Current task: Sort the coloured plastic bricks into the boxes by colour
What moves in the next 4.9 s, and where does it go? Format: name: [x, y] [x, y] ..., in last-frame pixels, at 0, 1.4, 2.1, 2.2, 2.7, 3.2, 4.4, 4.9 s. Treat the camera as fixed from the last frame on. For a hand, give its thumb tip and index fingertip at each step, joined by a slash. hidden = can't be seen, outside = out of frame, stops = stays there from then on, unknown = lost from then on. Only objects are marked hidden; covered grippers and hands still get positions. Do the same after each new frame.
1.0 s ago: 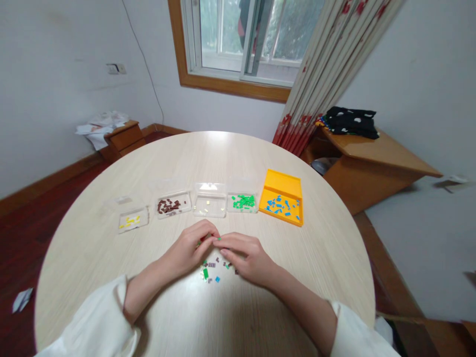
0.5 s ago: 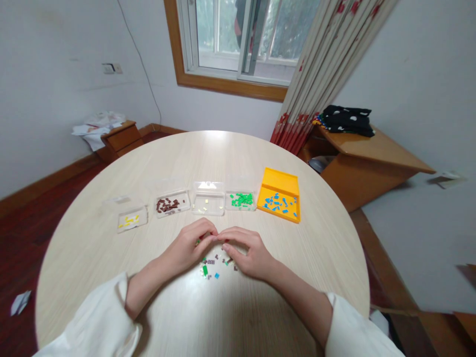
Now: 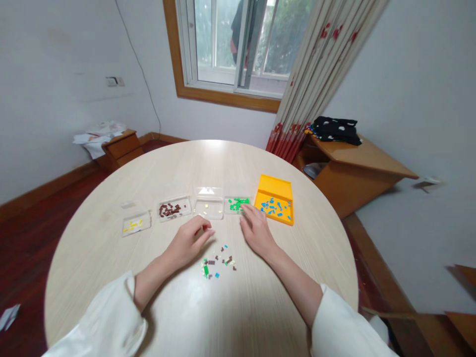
cream brick: hidden [199, 247] [199, 248] [202, 245] [204, 241] [203, 239] [216, 206] hidden
left hand: [212, 231]/[209, 234] [198, 229]/[201, 231] [200, 248]/[204, 245] [200, 248]/[204, 246] [200, 244]/[203, 245] [196, 238]/[199, 239] [192, 231]/[189, 228] [189, 227]/[186, 222]
right hand: [242, 218]/[238, 206] [240, 222]/[234, 210] [242, 225]/[234, 221] [242, 224]/[234, 220] [232, 231]/[223, 227] [209, 243]/[202, 241] [217, 206]/[214, 209] [209, 213]/[201, 211]

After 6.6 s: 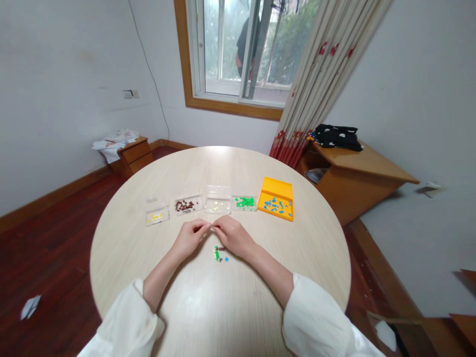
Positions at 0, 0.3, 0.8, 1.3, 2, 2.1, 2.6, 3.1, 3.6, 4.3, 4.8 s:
tiny green brick: [212, 226] [240, 197] hidden hidden hidden hidden hidden hidden hidden hidden hidden
flat brown brick: [222, 249] [222, 249] [222, 249] [219, 248] [226, 233] [228, 233] [227, 234] [222, 235] [221, 236] [221, 237] [182, 202]
left hand: [211, 225]/[213, 232] [212, 230]/[214, 231] [213, 258]/[218, 250] [213, 250]/[216, 251] [211, 247]/[215, 250] [211, 247]/[215, 249] [215, 248]/[222, 251] [216, 234]/[217, 234] [221, 238]/[224, 238] [224, 240]/[221, 239] [182, 203]/[183, 203]
right hand: [213, 229]/[210, 231] [240, 199]/[237, 200] [234, 223]/[229, 225] [220, 248]/[219, 250] [227, 236]/[220, 236] [228, 235]/[222, 235] [227, 237]/[222, 236] [224, 238]/[220, 236] stops

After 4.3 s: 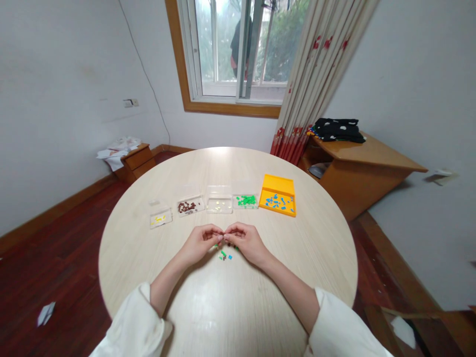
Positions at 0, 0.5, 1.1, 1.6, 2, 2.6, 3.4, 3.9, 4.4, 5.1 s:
flat brown brick: [223, 235] [184, 204] hidden hidden hidden hidden hidden hidden hidden hidden
small brown brick: hidden hidden [229, 245] [231, 235] [233, 228] [228, 229] [188, 207] hidden hidden hidden
small brown brick: hidden hidden hidden hidden [229, 245] [229, 245] [229, 247] [230, 233] [229, 231] [219, 222]
left hand: [226, 238]/[223, 237] [184, 204]/[186, 204] [180, 205]/[183, 203] [181, 205]/[183, 203] [199, 212]/[201, 209] [225, 230]/[228, 231] [187, 207]/[189, 206] [192, 208]/[193, 204] [227, 234]/[229, 234] [217, 223]/[220, 223]
right hand: [223, 236]/[225, 236] [223, 237]/[224, 236] [238, 227]/[232, 228] [236, 237]/[231, 240] [234, 228]/[234, 232] [228, 231]/[228, 237] [229, 246]/[229, 251] [233, 233]/[231, 236] [229, 232]/[233, 231] [228, 235]/[225, 233]

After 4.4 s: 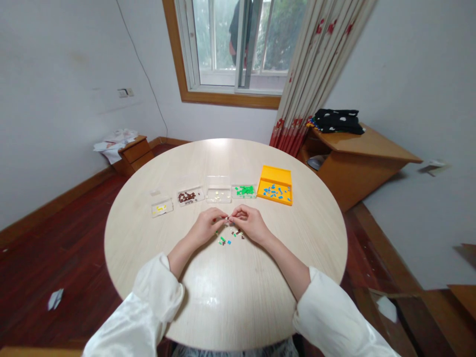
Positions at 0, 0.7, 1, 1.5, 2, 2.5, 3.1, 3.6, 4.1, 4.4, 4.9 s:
small brown brick: [228, 218] [218, 210] [193, 195] hidden hidden hidden hidden hidden hidden hidden hidden
small cream brick: hidden hidden hidden [233, 219] [230, 217] [228, 218] [215, 208] [215, 209] [213, 199] [213, 191] hidden
left hand: [226, 221]/[228, 221] [216, 211]/[220, 211] [191, 197]/[194, 196] [191, 197]/[194, 195] [226, 220]/[229, 218] [228, 221]/[228, 222] [213, 209]/[216, 211] [215, 211]/[215, 212] [211, 200]/[214, 202] [210, 195]/[215, 194] [211, 197]/[216, 195]
right hand: [228, 219]/[232, 218] [227, 222]/[225, 220] [226, 228]/[225, 230] [235, 222]/[231, 224] [231, 218]/[231, 220] [227, 219]/[226, 224] [232, 230]/[233, 231] [234, 227]/[232, 230] [236, 225]/[232, 226] [237, 223]/[231, 223] [238, 221]/[235, 221]

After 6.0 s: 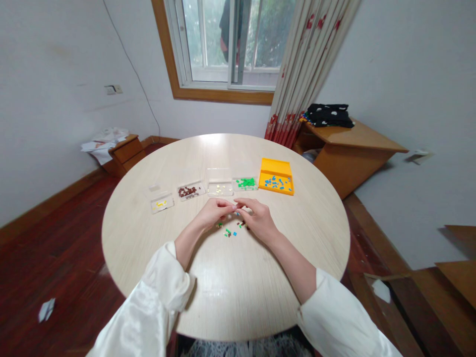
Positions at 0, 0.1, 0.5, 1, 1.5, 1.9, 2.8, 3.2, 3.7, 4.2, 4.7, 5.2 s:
small cream brick: [235, 203] [235, 203] [228, 200] [212, 189] hidden hidden hidden hidden hidden hidden hidden hidden
small blue brick: [238, 214] [238, 214] [238, 214] [238, 214] [240, 211] [240, 205] [267, 184] hidden hidden hidden hidden hidden
small brown brick: hidden hidden hidden hidden hidden hidden [238, 224] [238, 224] [239, 222] [236, 213] [239, 211] [234, 203]
left hand: [239, 208]/[238, 213] [239, 207]/[237, 212] [229, 198]/[228, 202] [211, 191]/[214, 193] [209, 191]/[214, 189] [209, 190]/[214, 188] [211, 188]/[207, 200] [230, 206]/[223, 212] [238, 223]/[241, 226] [235, 214]/[238, 217] [237, 214]/[241, 213] [232, 204]/[235, 203]
right hand: [238, 210]/[233, 202] [239, 209]/[233, 201] [240, 207]/[237, 203] [240, 215]/[237, 218] [241, 212]/[239, 215] [241, 208]/[238, 210] [270, 187]/[264, 184] [246, 221]/[242, 220] [247, 223]/[241, 225] [246, 221]/[244, 223] [240, 210]/[241, 213] [238, 211]/[240, 211]

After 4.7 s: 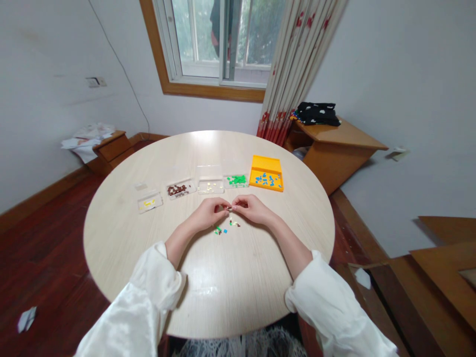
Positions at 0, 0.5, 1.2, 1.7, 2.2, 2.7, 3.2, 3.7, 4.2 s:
small brown brick: [229, 208] [224, 201] [181, 185] hidden hidden hidden hidden hidden hidden
small brown brick: hidden hidden [230, 217] [230, 206] [230, 204] [230, 204] [193, 184] hidden hidden
small cream brick: hidden hidden hidden [233, 221] [233, 221] [233, 221] [233, 221] [231, 219] [229, 206]
left hand: [227, 212]/[231, 211] [222, 202]/[225, 201] [178, 186]/[180, 184] [176, 187]/[180, 184] [187, 185]/[189, 183] [229, 206]/[231, 206] [194, 186]/[196, 188] [189, 186]/[187, 184] [226, 209]/[228, 207]
right hand: [230, 208]/[231, 211] [228, 209]/[230, 209] [232, 221]/[232, 224] [232, 208]/[229, 209] [233, 206]/[229, 206] [229, 205]/[234, 205] [234, 214]/[232, 216] [234, 218]/[230, 222] [231, 206]/[230, 208]

